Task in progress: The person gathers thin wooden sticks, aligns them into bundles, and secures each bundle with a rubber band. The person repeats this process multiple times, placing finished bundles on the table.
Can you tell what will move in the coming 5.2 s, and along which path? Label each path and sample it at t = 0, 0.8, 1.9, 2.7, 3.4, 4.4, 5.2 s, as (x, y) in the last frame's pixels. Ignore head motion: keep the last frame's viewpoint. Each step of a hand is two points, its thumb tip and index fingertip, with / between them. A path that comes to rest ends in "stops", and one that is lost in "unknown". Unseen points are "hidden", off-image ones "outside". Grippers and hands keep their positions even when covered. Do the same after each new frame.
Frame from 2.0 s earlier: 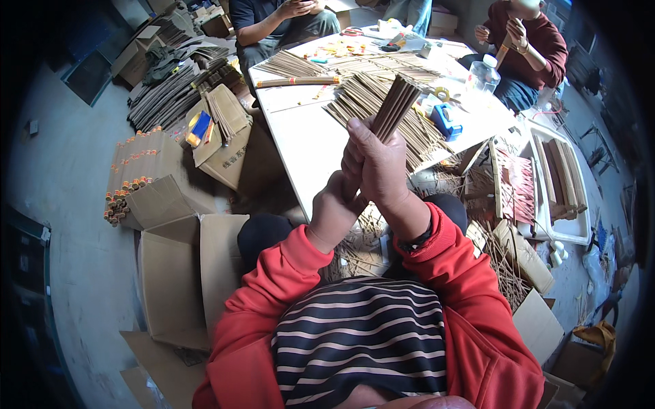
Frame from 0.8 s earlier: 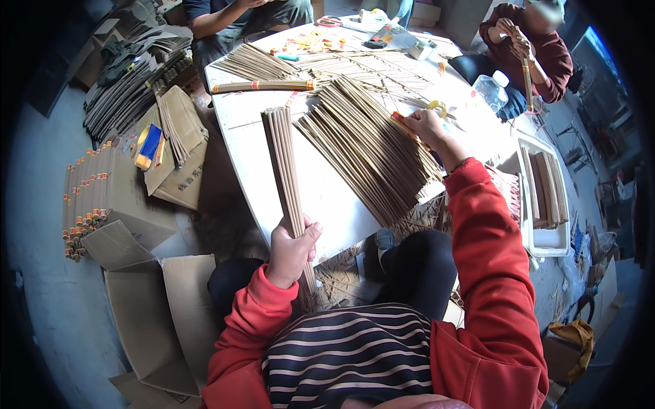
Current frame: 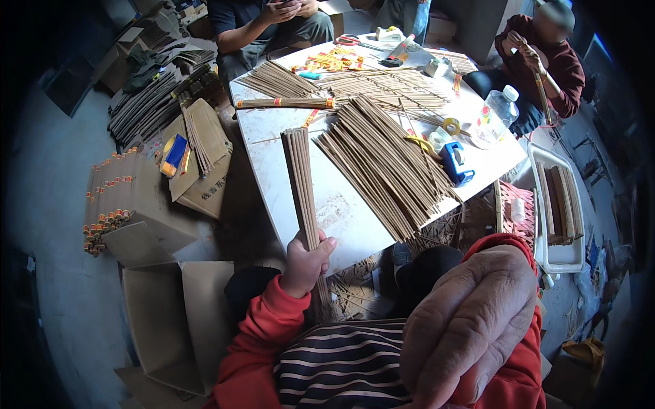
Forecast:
bundle of thin wooden sticks: (308, 217) (302, 212) (295, 227) (326, 255) (337, 262) (349, 266) (346, 277)
red and yellow paper band: (422, 144) (419, 149) (390, 174) (319, 298) (327, 283) (338, 283) (343, 293)
left hand: (332, 239)/(323, 241) (327, 236)/(320, 239) (324, 257)/(315, 260) (346, 286)/(341, 279) (347, 278)/(342, 269) (355, 294)/(355, 275) (323, 276)/(352, 294)
right hand: (474, 393)/(419, 398) (413, 140)/(422, 144) (399, 158)/(397, 164) (334, 295)/(340, 291) (330, 290)/(341, 289) (339, 285)/(341, 269) (340, 292)/(345, 282)

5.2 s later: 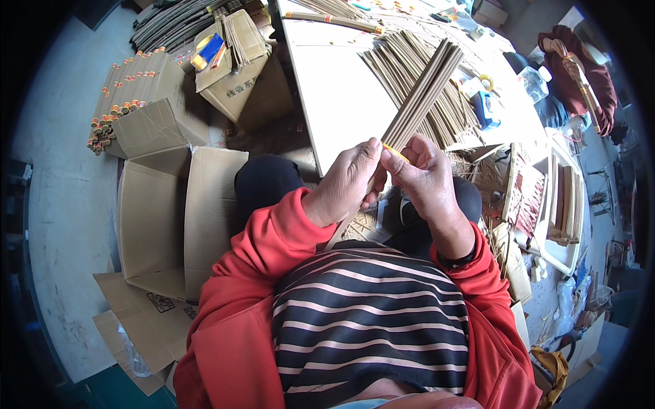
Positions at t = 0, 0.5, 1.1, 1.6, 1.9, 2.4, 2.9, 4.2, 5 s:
bundle of thin wooden sticks: (393, 145) (392, 144) (390, 141) (392, 141) (391, 135) (395, 124) (416, 141) (420, 145) (423, 149)
red and yellow paper band: (392, 152) (386, 151) (384, 148) (385, 149) (386, 146) (387, 133) (403, 152) (404, 151) (399, 165)
left hand: (371, 137)/(391, 170) (370, 138)/(389, 168) (372, 134)/(388, 163) (373, 134)/(391, 162) (372, 130)/(389, 156) (383, 133)/(381, 122) (396, 151)/(406, 134) (398, 152)/(396, 177) (393, 172)/(407, 134)
right hand: (386, 154)/(389, 153) (386, 156)/(387, 148) (385, 151)/(388, 144) (387, 152)/(390, 147) (385, 149)/(397, 122) (391, 147)/(396, 152) (406, 167)/(392, 153) (408, 159)/(404, 142) (408, 157)/(405, 155)

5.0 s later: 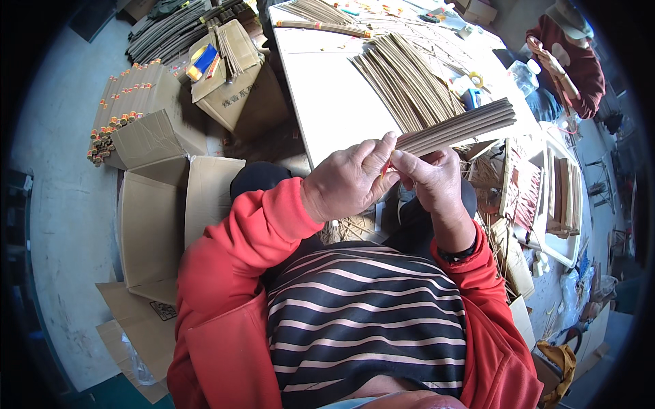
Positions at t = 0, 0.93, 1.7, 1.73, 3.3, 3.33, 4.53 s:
bundle of thin wooden sticks: (411, 146) (399, 133) (391, 136) (392, 135) (381, 131) (382, 132) (372, 121)
red and yellow paper band: (388, 164) (385, 144) (375, 147) (374, 146) (368, 149) (369, 149) (365, 132)
left hand: (383, 171)/(394, 132) (367, 160)/(381, 119) (375, 150)/(387, 156) (375, 151)/(386, 158) (376, 150)/(376, 158) (375, 150)/(375, 158) (374, 135)/(377, 139)
right hand: (396, 155)/(394, 153) (388, 151)/(387, 134) (386, 153)/(382, 137) (385, 152)/(382, 139) (482, 109)/(482, 113) (483, 108)/(482, 112) (479, 112)/(478, 117)

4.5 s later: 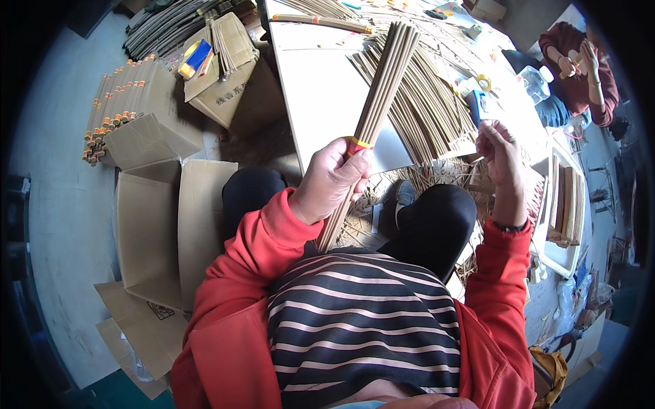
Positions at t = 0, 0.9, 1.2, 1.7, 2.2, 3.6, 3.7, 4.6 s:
bundle of thin wooden sticks: (366, 135) (362, 135) (361, 145) (360, 151) (364, 146) (337, 169) (338, 151) (339, 159)
red and yellow paper band: (358, 147) (355, 149) (355, 156) (356, 158) (357, 164) hidden hidden hidden
left hand: (368, 153)/(372, 154) (361, 163)/(350, 151) (358, 168)/(354, 156) (346, 154)/(367, 170) (336, 150)/(374, 159) (352, 75)/(341, 62) (343, 54)/(323, 49) (247, 60)/(296, 22)
right hand: (486, 123)/(484, 129) (358, 156)/(370, 157) (359, 159)/(380, 149) (359, 166)/(375, 150) (361, 170)/(373, 130) (316, 187)/(331, 185) (316, 162)/(331, 159) (315, 175)/(314, 158)

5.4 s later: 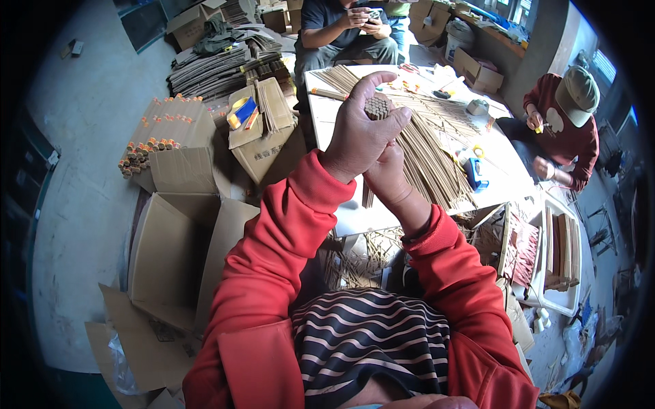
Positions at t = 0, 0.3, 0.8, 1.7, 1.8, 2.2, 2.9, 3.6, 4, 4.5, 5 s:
bundle of thin wooden sticks: (375, 138) (372, 138) (373, 148) (364, 155) (369, 156) (377, 134) (395, 262) (385, 208) (382, 194) (386, 197) (387, 200)
red and yellow paper band: hidden hidden hidden hidden hidden hidden hidden (369, 239) (365, 220) (364, 223) hidden
red and yellow paper band: hidden hidden hidden hidden hidden hidden hidden (457, 161) (449, 153) (446, 151) (449, 160)
left hand: (405, 112)/(394, 83) (398, 119)/(389, 93) (410, 127)/(399, 89) (392, 129)/(382, 139) (401, 131)/(388, 137) (405, 140)/(393, 116) (433, 263)/(436, 253) (414, 203)/(408, 197) (408, 194)/(398, 188) (409, 197)/(401, 191) (408, 200)/(405, 194)
right hand: (350, 150)/(357, 128) (350, 151)/(356, 128) (348, 166)/(353, 154) (345, 159)/(351, 146) (344, 165)/(353, 147) (411, 162)/(411, 131) (429, 225)/(437, 227) (456, 155)/(454, 158) (447, 154)/(452, 155) (447, 152)/(447, 152) (448, 150)/(447, 148)

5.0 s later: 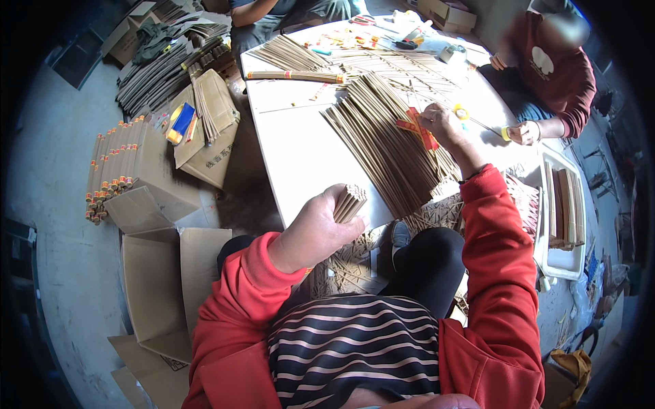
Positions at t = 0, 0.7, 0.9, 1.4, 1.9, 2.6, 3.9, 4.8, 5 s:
bundle of thin wooden sticks: (336, 225) (333, 233) (334, 232) (338, 252) (330, 270) (320, 307) (330, 305) (349, 299) (353, 301)
red and yellow paper band: (423, 129) (430, 108) (432, 132) (346, 243) (345, 238) (350, 259) (357, 266) (372, 271) (375, 278)
left hand: (363, 221)/(360, 209) (358, 235)/(352, 219) (362, 233)/(353, 216) (357, 245)/(357, 231) (353, 255)/(359, 245) (331, 259)/(363, 271) (337, 261)/(361, 281) (362, 279)/(365, 225) (365, 291)/(346, 218)
right hand: (420, 117)/(419, 114) (430, 102)/(427, 102) (428, 120)/(423, 115) (354, 254)/(362, 251) (350, 255)/(361, 252) (354, 273)/(362, 268) (357, 276)/(377, 263) (373, 291)/(359, 275) (375, 291)/(358, 270)

